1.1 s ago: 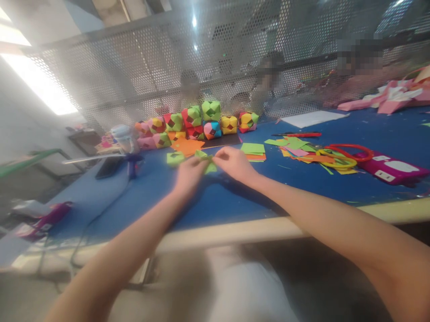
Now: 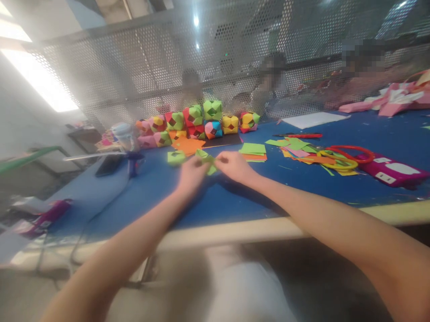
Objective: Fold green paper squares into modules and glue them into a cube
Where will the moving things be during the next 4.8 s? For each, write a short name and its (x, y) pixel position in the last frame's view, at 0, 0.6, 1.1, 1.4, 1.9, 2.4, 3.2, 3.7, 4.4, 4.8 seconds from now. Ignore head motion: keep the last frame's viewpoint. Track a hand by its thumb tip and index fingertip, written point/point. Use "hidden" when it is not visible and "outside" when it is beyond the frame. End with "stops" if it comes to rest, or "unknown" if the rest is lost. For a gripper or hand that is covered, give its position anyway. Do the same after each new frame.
green folded paper module: (208, 163) (210, 162) (211, 162) (197, 156) (176, 163) (158, 168) (180, 179) (183, 180) stops
blue hot glue gun: (134, 161) (134, 161) (134, 161) (136, 167) (141, 161) (157, 165) (194, 175) (195, 176) (194, 177) (199, 177)
left hand: (209, 165)/(208, 166) (205, 164)/(204, 162) (209, 162)/(205, 163) (201, 158)/(193, 157) (215, 174)/(208, 178) (155, 172)/(152, 171) (178, 181)/(178, 179) (181, 183)/(182, 181) (182, 183)/(186, 181) (180, 183)/(186, 181)
right hand: (213, 163)/(215, 167) (217, 155)/(218, 164) (166, 175)/(168, 169) (136, 171)/(147, 166) (140, 167)/(143, 171) (185, 175)/(187, 180) (194, 183)/(199, 182) (194, 184)/(199, 183) stops

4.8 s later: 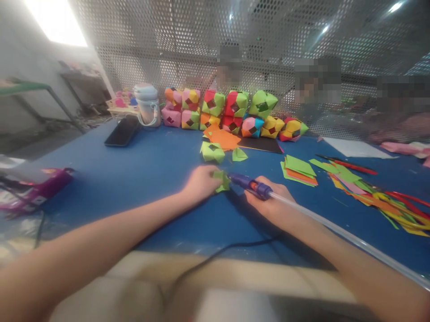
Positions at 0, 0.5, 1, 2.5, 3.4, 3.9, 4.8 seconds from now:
green folded paper module: (222, 182) (222, 181) (222, 182) (222, 177) (244, 197) (243, 197) (247, 204)
blue hot glue gun: (252, 186) (250, 185) (251, 187) (260, 173) stops
left hand: (216, 183)/(222, 182) (216, 182)/(222, 181) (217, 182)/(222, 183) (220, 181)/(219, 171) (243, 189)/(243, 190) (238, 190)/(240, 191) (241, 193)/(244, 197)
right hand: (245, 192)/(253, 195) (247, 193)/(255, 196) (246, 193)/(256, 196) (257, 181)/(265, 189) (248, 192)/(253, 193) (248, 193)/(248, 191) (247, 193)/(253, 189)

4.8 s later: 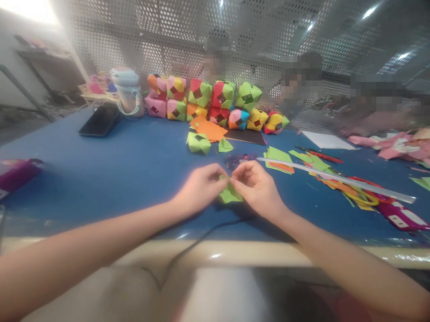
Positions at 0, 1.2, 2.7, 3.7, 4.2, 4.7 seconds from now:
green folded paper module: (230, 191) (224, 183) (223, 182) (218, 179) (218, 180) (208, 170)
left hand: (224, 181)/(227, 185) (219, 176)/(219, 178) (220, 179)/(215, 174) (219, 179)/(216, 176) (215, 177)/(214, 172) (212, 170)/(208, 166)
right hand: (229, 181)/(236, 177) (227, 183)/(228, 177) (232, 178)/(230, 185) (219, 186)/(225, 187) (218, 190)/(223, 187) (247, 172)/(250, 175)

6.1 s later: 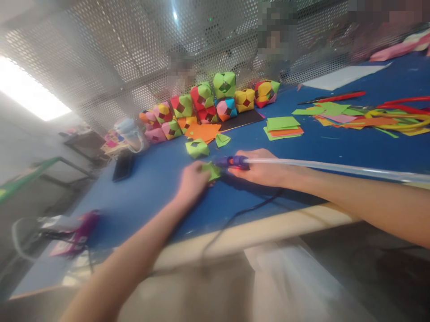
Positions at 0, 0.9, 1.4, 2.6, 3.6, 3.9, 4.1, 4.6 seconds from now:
green folded paper module: (212, 171) (212, 170) (212, 170) (209, 168) (223, 175) (227, 174) stops
blue hot glue gun: (233, 163) (235, 163) (234, 162) (239, 152) (239, 146) stops
left hand: (209, 175)/(211, 171) (209, 174)/(212, 172) (209, 175)/(211, 172) (208, 172)/(209, 167) (225, 172)/(221, 170) stops
right hand: (230, 170)/(235, 167) (231, 171)/(237, 167) (232, 170)/(237, 165) (234, 161)/(234, 158) (226, 170)/(231, 169) (231, 169)/(234, 170) (228, 170)/(231, 167) (233, 171)/(230, 172)

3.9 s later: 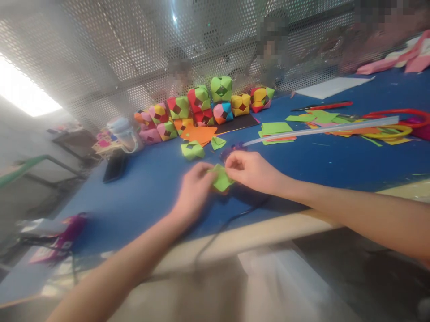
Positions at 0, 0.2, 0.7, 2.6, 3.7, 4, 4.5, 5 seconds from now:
green folded paper module: (222, 178) (221, 178) (222, 181) (207, 170) (204, 171) stops
blue hot glue gun: (234, 150) (234, 150) (234, 150) (232, 154) (229, 164) stops
left hand: (218, 173)/(216, 174) (218, 172)/(216, 174) (219, 173)/(217, 175) (207, 167)/(208, 169) (201, 170)/(204, 170) stops
right hand: (226, 173)/(229, 173) (223, 174)/(226, 171) (228, 175)/(225, 176) (232, 173)/(244, 179) (225, 172)/(227, 171) (225, 174)/(231, 173) stops

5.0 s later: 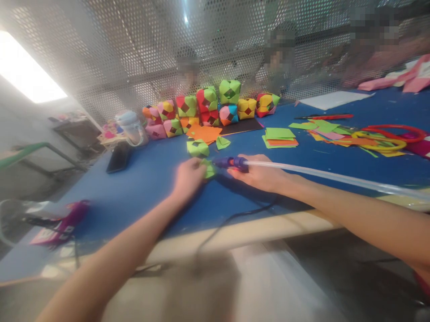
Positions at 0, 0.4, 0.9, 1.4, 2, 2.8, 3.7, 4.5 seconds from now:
green folded paper module: (208, 169) (209, 168) (205, 165) (205, 165) (221, 170) (224, 177) (226, 179) (221, 176)
blue hot glue gun: (233, 164) (232, 163) (235, 159) (240, 154) (241, 150) stops
left hand: (203, 169)/(208, 169) (203, 169)/(207, 169) (202, 166)/(205, 166) (205, 162)/(203, 164) (220, 168)/(218, 169) (224, 171)/(224, 173) (220, 172)/(219, 175) (219, 170)/(216, 174)
right hand: (229, 171)/(234, 171) (230, 170)/(233, 171) (231, 166)/(231, 168) (237, 158)/(255, 171) (225, 168)/(230, 169) (231, 173)/(228, 176) stops

